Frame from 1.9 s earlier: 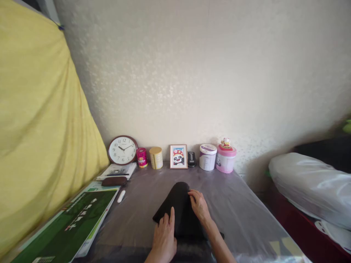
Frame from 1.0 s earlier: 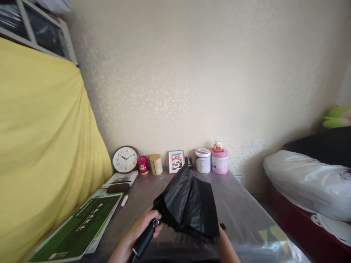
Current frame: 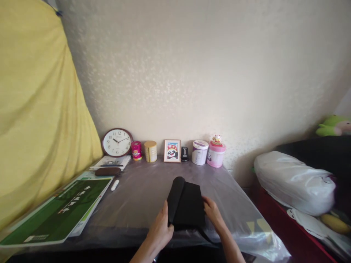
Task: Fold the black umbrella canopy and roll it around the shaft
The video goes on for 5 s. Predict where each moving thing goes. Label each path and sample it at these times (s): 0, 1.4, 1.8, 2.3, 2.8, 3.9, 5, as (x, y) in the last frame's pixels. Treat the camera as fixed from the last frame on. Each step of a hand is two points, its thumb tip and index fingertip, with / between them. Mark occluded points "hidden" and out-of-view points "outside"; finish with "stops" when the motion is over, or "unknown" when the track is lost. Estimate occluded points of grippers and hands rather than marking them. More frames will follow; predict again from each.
left hand: (168, 227)/(166, 201) (168, 232)/(168, 206) (170, 237)/(174, 206) (165, 229)/(174, 205) (166, 239)/(172, 204) (164, 239)/(171, 209) (172, 227)/(174, 203)

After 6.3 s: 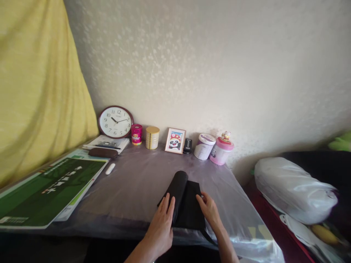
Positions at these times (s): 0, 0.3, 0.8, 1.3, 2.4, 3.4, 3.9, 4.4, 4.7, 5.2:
black folding umbrella: (182, 201) (181, 201) (178, 201) (177, 201) (178, 200) (178, 203) (181, 194) (179, 195) (182, 198) (183, 201)
left hand: (165, 229)/(174, 198) (163, 231)/(173, 199) (164, 229)/(171, 201) (166, 226)/(169, 200) (160, 231)/(170, 199) (160, 209)/(162, 193) (165, 205)/(166, 199) (171, 215)/(170, 194) (167, 219)/(170, 198) (167, 222)/(172, 200)
right hand: (198, 195)/(197, 195) (190, 188)/(189, 187) (173, 183)/(176, 178) (171, 185)/(169, 188) (180, 174)/(176, 172) (202, 189)/(199, 187) unknown

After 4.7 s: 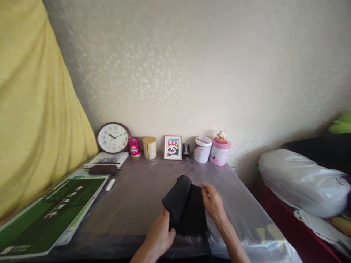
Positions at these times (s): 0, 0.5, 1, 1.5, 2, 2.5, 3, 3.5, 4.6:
left hand: (169, 229)/(171, 207) (169, 232)/(172, 208) (168, 232)/(171, 208) (171, 233)/(174, 202) (169, 232)/(171, 203) (170, 230)/(171, 203) (168, 234)/(169, 203) (168, 236)/(168, 204) (172, 228)/(174, 204)
right hand: (204, 190)/(199, 186) (183, 191)/(174, 189) (172, 188)/(170, 190) (169, 190)/(170, 193) (177, 180)/(173, 183) (205, 193)/(203, 194) (199, 198)/(199, 196) (176, 187)/(177, 183) (171, 191)/(168, 193)

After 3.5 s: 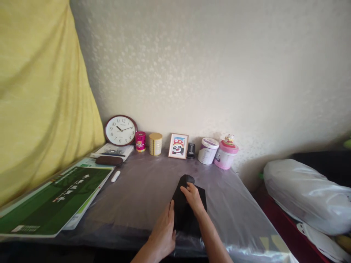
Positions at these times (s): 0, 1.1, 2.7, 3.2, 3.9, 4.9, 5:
left hand: (170, 235)/(172, 203) (175, 227)/(179, 203) (172, 228)/(172, 201) (172, 228)/(171, 202) (170, 230)/(173, 201) (169, 226)/(171, 204) (170, 225)/(172, 201)
right hand: (181, 186)/(182, 183) (176, 189)/(172, 192) unknown

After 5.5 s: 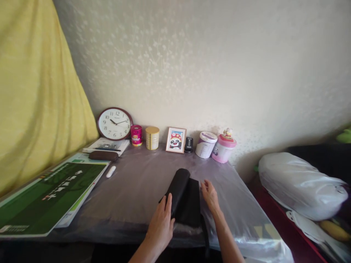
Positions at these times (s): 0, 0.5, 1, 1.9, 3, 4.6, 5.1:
black folding umbrella: (181, 197) (180, 195) (178, 196) (177, 197) (179, 197) (177, 189) (177, 185)
left hand: (168, 218)/(170, 195) (169, 218)/(170, 194) (169, 218)/(170, 195) (169, 215)/(168, 195) (167, 218)/(169, 197) (182, 230)/(180, 223) (179, 226)/(171, 201)
right hand: (202, 183)/(202, 180) (192, 190)/(194, 185) (177, 182)/(180, 175) (171, 190)/(167, 189) (179, 182)/(187, 177) (183, 172)/(186, 169) (182, 173)/(186, 169)

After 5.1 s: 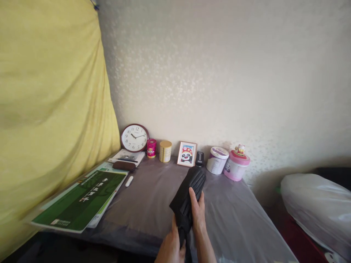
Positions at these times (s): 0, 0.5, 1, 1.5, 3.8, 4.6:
black folding umbrella: (186, 201) (189, 207) (191, 211) (190, 214) (188, 216) (189, 212)
left hand: (188, 244)/(181, 217) (185, 254)/(179, 216) (192, 251)/(184, 223) (170, 202)/(165, 192) (191, 249)/(188, 224) (182, 232)/(182, 207)
right hand: (192, 189)/(196, 185) (193, 193)/(196, 190) (193, 195)/(195, 193) (190, 198)/(193, 195) (193, 199)/(191, 198) (191, 206)/(196, 202)

